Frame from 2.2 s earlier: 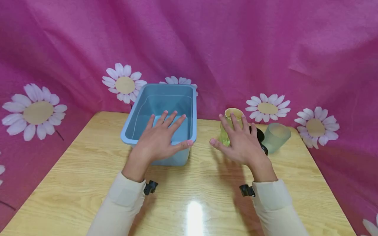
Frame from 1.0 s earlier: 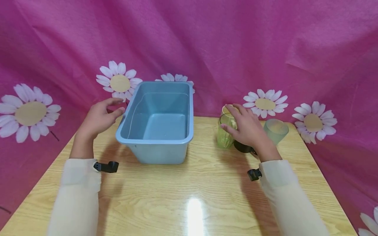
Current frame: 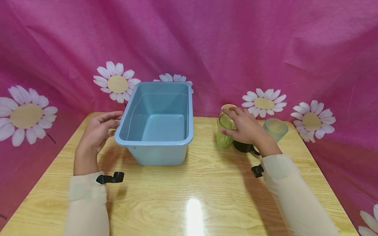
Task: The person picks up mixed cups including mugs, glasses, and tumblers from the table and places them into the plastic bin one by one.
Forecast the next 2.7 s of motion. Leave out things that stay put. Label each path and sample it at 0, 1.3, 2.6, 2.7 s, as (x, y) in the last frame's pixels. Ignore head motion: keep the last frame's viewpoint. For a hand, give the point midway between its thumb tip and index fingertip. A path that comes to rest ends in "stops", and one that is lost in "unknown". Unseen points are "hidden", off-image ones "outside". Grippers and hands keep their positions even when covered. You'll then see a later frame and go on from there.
green transparent glass: (225, 132) (223, 129) (183, 89) (180, 93)
right hand: (222, 120) (220, 122) (180, 86) (176, 89)

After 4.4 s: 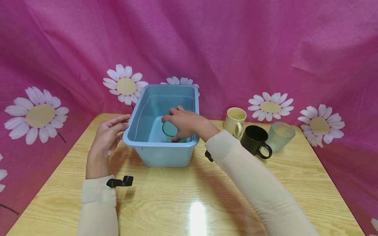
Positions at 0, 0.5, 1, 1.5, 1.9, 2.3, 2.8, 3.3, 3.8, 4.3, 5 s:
black mug: (254, 140) (254, 140) (254, 140) (254, 140) (254, 140) (252, 141) (251, 141) (249, 143) (247, 142) (250, 137) (254, 124)
right hand: (169, 132) (170, 131) (180, 116) (216, 112) (242, 123) (247, 133) (246, 136) (246, 138) (245, 138) (245, 134) (245, 121)

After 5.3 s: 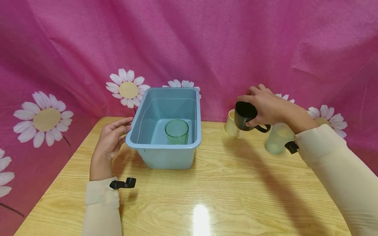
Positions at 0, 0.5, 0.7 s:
black mug: (246, 115) (225, 95) (214, 90)
right hand: (241, 114) (223, 95) (211, 90)

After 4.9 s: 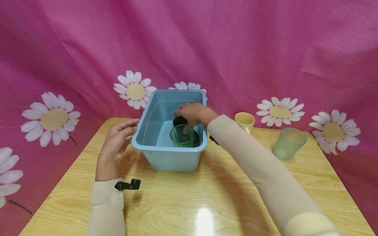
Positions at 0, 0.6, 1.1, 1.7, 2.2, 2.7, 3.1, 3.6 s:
pale yellow mug: (245, 122) (245, 122) (245, 122) (245, 122) (240, 127) (239, 127) (239, 119) (222, 103)
right hand: (182, 125) (193, 109) (225, 106) (242, 113) (239, 120) (238, 120) (237, 114) (222, 99)

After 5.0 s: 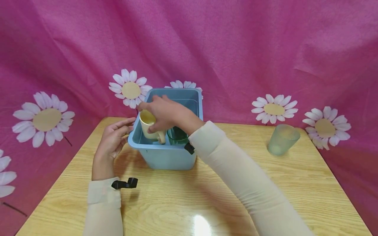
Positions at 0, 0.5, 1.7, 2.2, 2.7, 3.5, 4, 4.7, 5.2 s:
pale yellow mug: (151, 125) (152, 127) (154, 134) (155, 137) (158, 139) (161, 137) stops
right hand: (147, 121) (147, 123) (154, 133) (155, 136) (159, 135) (162, 123) (181, 115) (245, 113) (272, 125)

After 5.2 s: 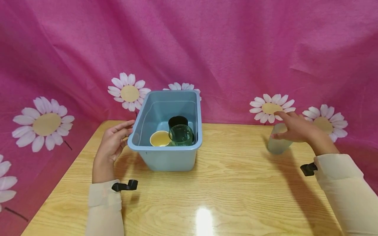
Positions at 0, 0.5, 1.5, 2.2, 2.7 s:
frosted pale tumbler: (279, 140) (280, 138) (268, 120) (235, 98) (210, 85)
right hand: (270, 124) (276, 132) (263, 116) (232, 97) (208, 84)

